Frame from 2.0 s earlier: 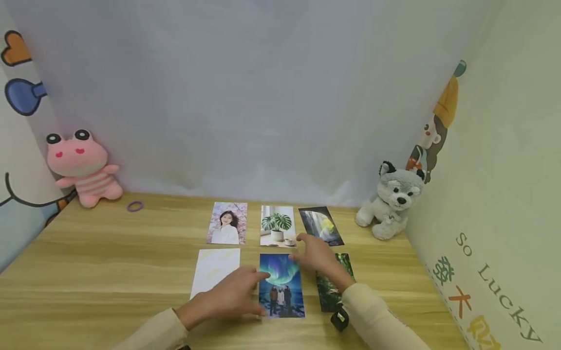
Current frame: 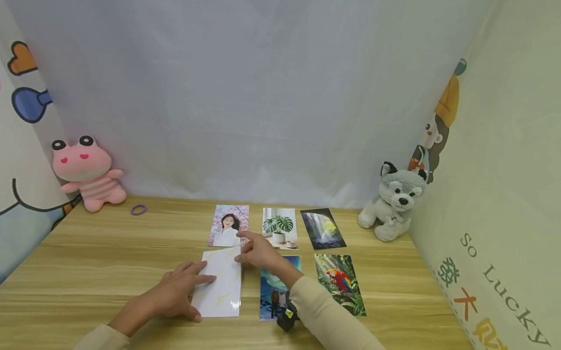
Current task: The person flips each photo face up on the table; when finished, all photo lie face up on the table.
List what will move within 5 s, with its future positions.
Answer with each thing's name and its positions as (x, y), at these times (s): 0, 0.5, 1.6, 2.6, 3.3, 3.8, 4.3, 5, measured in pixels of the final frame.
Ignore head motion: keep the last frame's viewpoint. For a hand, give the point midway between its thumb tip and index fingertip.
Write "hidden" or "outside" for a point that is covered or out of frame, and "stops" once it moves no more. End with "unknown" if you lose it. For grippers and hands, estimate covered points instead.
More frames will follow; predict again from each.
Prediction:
rainforest fern photo with white back: (218, 282) (218, 282) (233, 262) (236, 261) (234, 262) (236, 258) (230, 254) (227, 250)
left hand: (211, 291) (211, 290) (238, 279) (249, 273) (248, 267) (239, 251) (228, 238) (219, 230)
right hand: (235, 242) (234, 248) (248, 233) (248, 230) (247, 226) (251, 222) (252, 232) (251, 232)

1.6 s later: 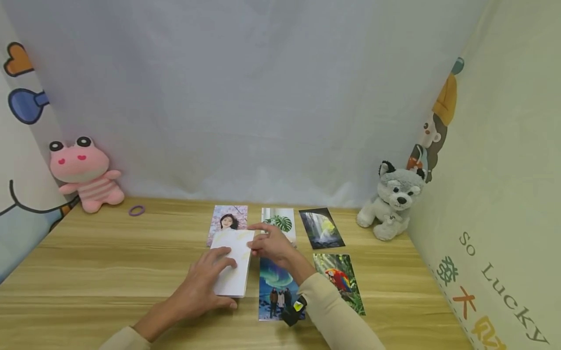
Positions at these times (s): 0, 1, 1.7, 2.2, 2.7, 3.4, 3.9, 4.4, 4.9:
rainforest fern photo with white back: (231, 262) (234, 261) (233, 262) (234, 258) (229, 254) (225, 250) (229, 253) (233, 258) (236, 264)
left hand: (237, 279) (247, 273) (246, 267) (238, 251) (226, 238) (217, 230) (220, 235) (221, 236) (224, 246)

